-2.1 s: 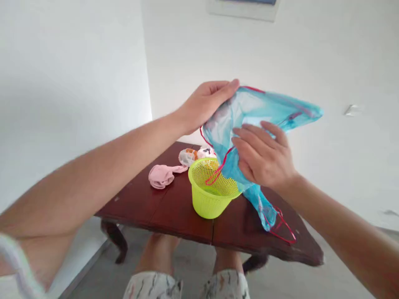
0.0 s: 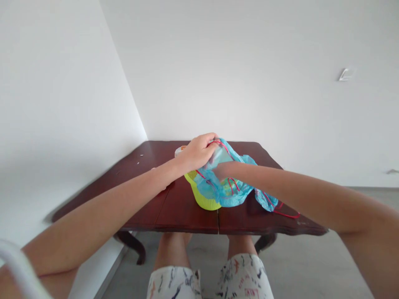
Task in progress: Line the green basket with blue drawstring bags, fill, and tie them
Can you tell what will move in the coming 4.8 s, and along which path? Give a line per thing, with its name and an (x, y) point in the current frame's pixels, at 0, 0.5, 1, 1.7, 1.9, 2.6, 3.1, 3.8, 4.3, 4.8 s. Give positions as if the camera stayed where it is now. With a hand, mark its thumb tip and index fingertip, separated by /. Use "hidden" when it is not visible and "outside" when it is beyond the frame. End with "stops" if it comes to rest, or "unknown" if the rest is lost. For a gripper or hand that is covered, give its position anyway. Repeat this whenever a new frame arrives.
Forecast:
blue drawstring bag: (223, 179) (217, 177) (214, 174) (216, 171) (216, 171) (212, 172) (213, 180) (215, 174) (218, 180) (216, 183)
left hand: (218, 144)/(220, 148) (203, 154)/(207, 144) (207, 167)/(195, 172) (196, 160)/(197, 157) (201, 159)/(201, 158) (184, 184)/(185, 185) (193, 198)/(197, 203) (211, 195)/(214, 190) (211, 179)/(215, 179) unknown

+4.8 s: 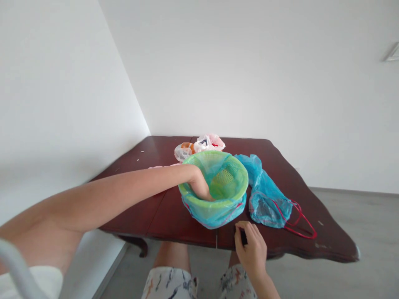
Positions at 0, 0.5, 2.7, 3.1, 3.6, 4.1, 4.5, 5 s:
clear bag with orange scraps: (184, 151) (184, 151) (212, 192) (215, 191) (204, 185) stops
right hand: (239, 228)/(237, 227) (239, 231)/(234, 228) (238, 233)/(234, 230) (238, 233)/(234, 230) (242, 230)/(240, 225) (239, 216)/(235, 216) (239, 209)/(249, 218) (233, 228)/(237, 236)

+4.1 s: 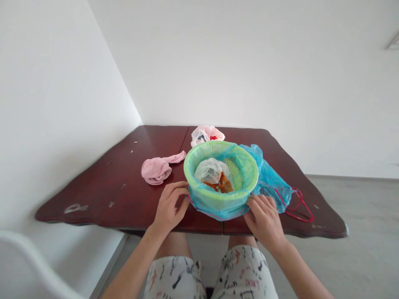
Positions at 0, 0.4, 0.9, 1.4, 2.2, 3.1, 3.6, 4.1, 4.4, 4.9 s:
blue drawstring bag: (221, 187) (220, 179) (220, 186) (213, 183) (215, 177) (213, 168) (213, 168) (212, 169) (213, 164) (214, 170)
left hand: (184, 195)/(188, 194) (182, 187)/(182, 182) (184, 182)/(187, 186) (184, 181)/(186, 183) (176, 168)/(175, 168) (179, 150)/(180, 151) unknown
right hand: (246, 206)/(243, 206) (249, 200)/(259, 207) (247, 219)/(252, 226) (245, 207)/(238, 212) (253, 186)/(251, 186) (246, 172)/(237, 170) (238, 165)/(239, 165) (239, 152)/(239, 142) (245, 151)/(240, 143) (270, 164)/(267, 156)

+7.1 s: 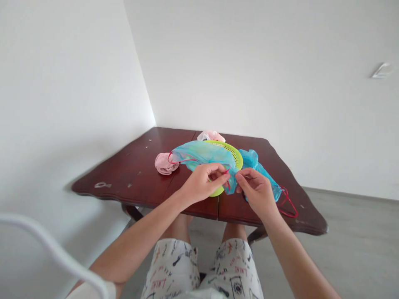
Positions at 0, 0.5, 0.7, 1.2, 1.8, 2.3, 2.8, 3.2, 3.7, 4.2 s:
blue drawstring bag: (206, 158) (217, 161) (207, 159) (209, 164) (211, 167) (210, 163) (198, 158) (201, 160) (212, 161) (200, 158)
left hand: (236, 179)/(227, 183) (214, 164)/(216, 166) (228, 181)/(231, 172) (187, 171)/(178, 164) (175, 161)/(182, 148) (231, 185)/(233, 124) (229, 170)/(227, 185) (223, 176)/(210, 198) (209, 151)/(227, 159) (222, 192)/(218, 190)
right hand: (235, 174)/(236, 179) (245, 163)/(246, 168) (241, 175)/(243, 169) (258, 189)/(251, 198) (261, 170)/(264, 151) (234, 183)/(227, 185) (231, 178)/(223, 158) (222, 175)/(219, 171) (237, 178)/(239, 174) (224, 179)/(211, 167)

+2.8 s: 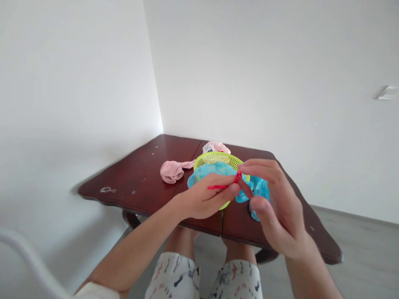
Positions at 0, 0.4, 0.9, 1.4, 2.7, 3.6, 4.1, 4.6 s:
blue drawstring bag: (211, 173) (212, 175) (223, 177) (210, 173) (219, 177) (219, 165) (227, 158) (233, 164)
clear bag with orange scraps: hidden hidden hidden hidden hidden (223, 173) (231, 172) hidden
left hand: (240, 187)/(236, 201) (235, 193)/(219, 214) (219, 165)/(236, 174) (232, 208)/(227, 206) (221, 192)/(220, 183) (214, 149)/(215, 146) (219, 154)/(233, 136) (253, 208)/(272, 206)
right hand: (246, 197)/(238, 176) (233, 191)/(230, 186) (247, 194)/(250, 192) (235, 195)/(221, 181) (248, 189)/(239, 194) (276, 233)/(261, 238) (261, 224)/(252, 225) (244, 184)/(248, 162)

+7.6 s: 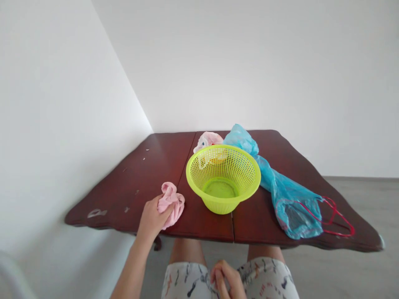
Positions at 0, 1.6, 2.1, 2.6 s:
pink cloth: (171, 205) outside (257, 283) hidden
left hand: (174, 202)/(170, 199) outside (251, 297)/(257, 280) (222, 207)/(205, 184)
right hand: (217, 271)/(212, 285) outside/(231, 294) unknown

